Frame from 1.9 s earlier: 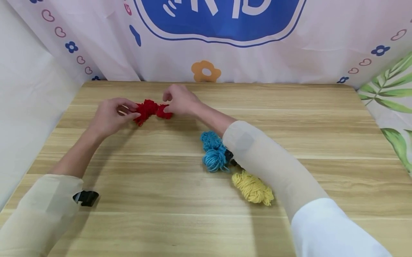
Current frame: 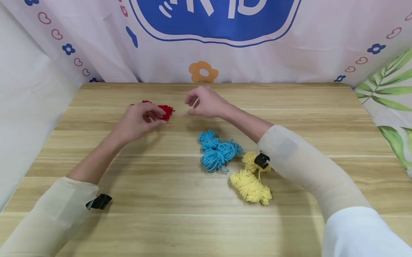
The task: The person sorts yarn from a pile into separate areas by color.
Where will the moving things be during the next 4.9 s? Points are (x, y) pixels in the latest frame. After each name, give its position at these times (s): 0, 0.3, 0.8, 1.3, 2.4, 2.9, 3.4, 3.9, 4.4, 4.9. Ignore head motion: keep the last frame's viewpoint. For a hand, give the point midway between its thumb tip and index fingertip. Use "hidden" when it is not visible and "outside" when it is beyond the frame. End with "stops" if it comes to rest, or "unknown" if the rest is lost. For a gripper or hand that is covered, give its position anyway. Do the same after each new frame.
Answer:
left hand: (159, 120) (164, 123) (172, 124) (179, 125) (186, 128) (196, 131) (201, 133) stops
right hand: (181, 109) (187, 110) (191, 109) (197, 109) (210, 122) (215, 128) (217, 132) (220, 135) (224, 136) (224, 145)

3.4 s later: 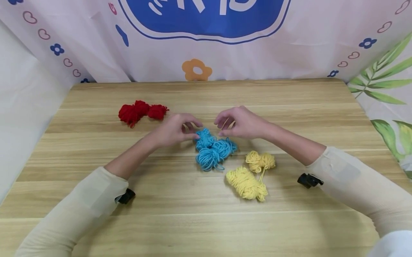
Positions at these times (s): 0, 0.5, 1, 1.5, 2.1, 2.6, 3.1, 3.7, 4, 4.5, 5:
large blue yarn bundle: (215, 154) (215, 154) (215, 154) (215, 154) (215, 155) (214, 155) (215, 157) (218, 157) (219, 157) (222, 151) (227, 143)
right hand: (212, 131) (215, 133) (218, 134) (219, 144) (217, 151) (217, 151) (219, 150) (221, 148) (222, 147) (225, 142) (232, 133)

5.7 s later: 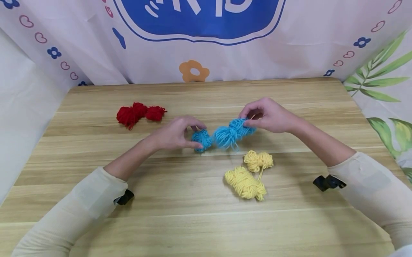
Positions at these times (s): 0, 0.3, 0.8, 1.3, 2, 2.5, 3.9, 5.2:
large blue yarn bundle: (234, 133) (237, 129) (240, 125) (241, 120) (240, 114) (239, 112) (240, 106) (241, 105)
right hand: (236, 123) (240, 120) (243, 117) (244, 112) (243, 108) (242, 106) (244, 100) (245, 100)

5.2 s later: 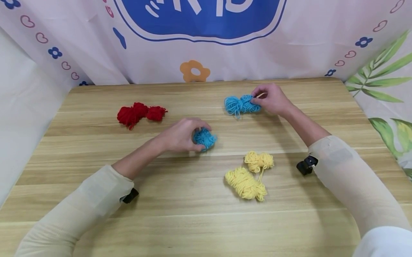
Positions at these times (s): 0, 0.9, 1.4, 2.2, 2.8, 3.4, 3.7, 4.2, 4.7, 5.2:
small blue yarn bundle: (205, 138) (206, 133) (207, 130) (206, 125) (207, 120) (206, 118) (208, 116) (210, 114) (211, 112) (212, 110)
left hand: (203, 140) (203, 135) (204, 132) (203, 125) (204, 121) (204, 117) (205, 116) (208, 114) (208, 112) (209, 110)
right hand: (246, 100) (247, 99) (247, 99) (248, 99) (250, 100) (250, 103) (250, 106) (249, 109) (248, 114) (247, 117)

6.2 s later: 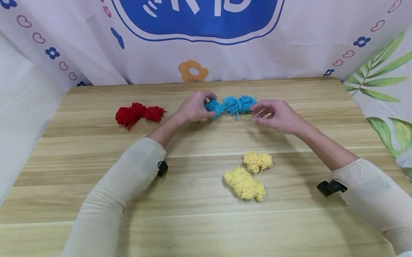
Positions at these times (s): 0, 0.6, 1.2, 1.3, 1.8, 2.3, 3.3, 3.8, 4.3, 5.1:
left hand: (211, 107) (213, 107) (211, 106) (210, 106) (205, 107) (204, 109) (205, 117) (207, 119) (208, 122) (210, 125)
right hand: (246, 117) (245, 120) (243, 125) (243, 127) (242, 133) (242, 136) (242, 145) (241, 152) (242, 158) (243, 162)

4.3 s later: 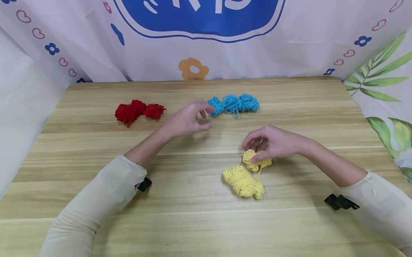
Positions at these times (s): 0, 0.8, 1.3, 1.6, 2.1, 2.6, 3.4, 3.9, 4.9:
small yellow yarn bundle: (257, 159) (256, 159) (257, 159) (258, 157) (259, 154) (259, 150) (263, 146) (264, 144) (268, 141)
left hand: (208, 120) (210, 124) (211, 125) (212, 125) (213, 127) (214, 129) (215, 132) (217, 135) (219, 136)
right hand: (241, 156) (243, 160) (243, 159) (244, 157) (245, 154) (245, 149) (251, 145) (253, 142) (256, 139)

